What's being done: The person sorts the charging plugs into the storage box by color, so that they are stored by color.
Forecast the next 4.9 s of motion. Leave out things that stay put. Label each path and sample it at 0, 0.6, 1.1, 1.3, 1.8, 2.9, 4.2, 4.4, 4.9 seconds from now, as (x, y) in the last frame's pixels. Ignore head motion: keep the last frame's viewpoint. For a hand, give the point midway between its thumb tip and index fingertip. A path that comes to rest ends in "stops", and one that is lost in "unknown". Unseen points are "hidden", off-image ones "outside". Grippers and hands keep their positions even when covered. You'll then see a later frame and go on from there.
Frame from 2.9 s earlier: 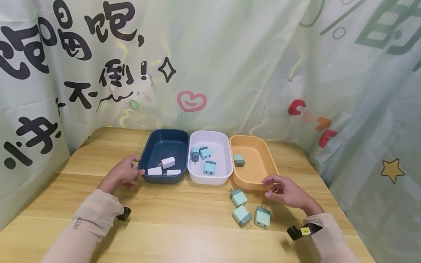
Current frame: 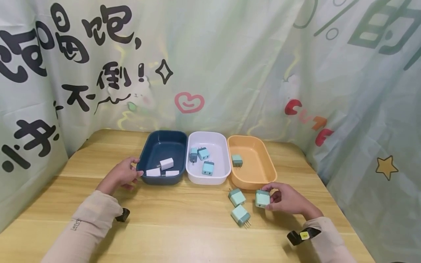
mint green charging plug: (262, 199) (261, 193) (260, 184) (260, 181) (260, 175) (257, 165) (252, 158) (253, 158) (250, 167)
right hand: (268, 202) (267, 195) (266, 187) (266, 184) (266, 177) (262, 167) (256, 160) (257, 159) (260, 160)

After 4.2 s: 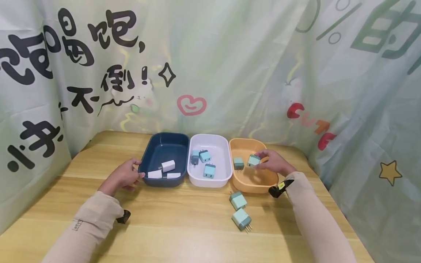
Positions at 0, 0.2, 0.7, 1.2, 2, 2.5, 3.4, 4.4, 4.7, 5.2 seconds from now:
mint green charging plug: (253, 161) (254, 161) (251, 169) stops
mint green charging plug: (241, 219) (241, 219) (241, 219) (241, 219) (241, 219) (241, 219) (243, 218) (245, 202) (245, 195) (248, 187)
right hand: (258, 163) (259, 162) (261, 162) (263, 170) (257, 193) (250, 213) (250, 221) (250, 206) (251, 200) (254, 190)

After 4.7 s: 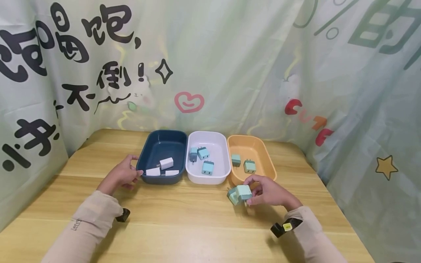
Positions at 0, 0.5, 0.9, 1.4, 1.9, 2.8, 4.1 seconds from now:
mint green charging plug: (243, 192) (247, 183) (247, 178) (247, 172) (247, 167) (247, 161) (245, 151)
right hand: (249, 196) (252, 187) (252, 181) (253, 175) (253, 169) (252, 163) (250, 153)

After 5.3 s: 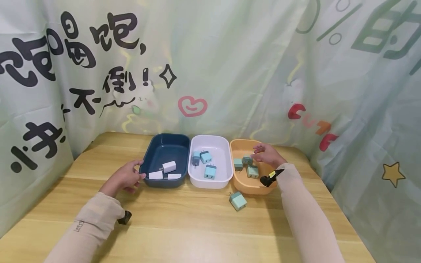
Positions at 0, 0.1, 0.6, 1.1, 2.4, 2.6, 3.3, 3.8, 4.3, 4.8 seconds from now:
right hand: (256, 153) (257, 153) (259, 154) (259, 159) (253, 199) (248, 202) (243, 206) (244, 209) (245, 208) (246, 204)

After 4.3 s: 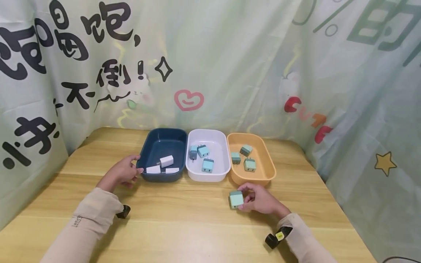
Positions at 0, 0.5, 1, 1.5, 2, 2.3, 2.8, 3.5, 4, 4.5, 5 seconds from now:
mint green charging plug: (236, 199) (238, 195) (239, 188) (240, 181) (242, 174) (244, 168) (246, 164) (245, 156) (243, 151) (240, 148) (239, 146)
right hand: (242, 201) (244, 197) (246, 191) (246, 184) (249, 176) (251, 171) (252, 166) (251, 159) (249, 154) (246, 149) (245, 147)

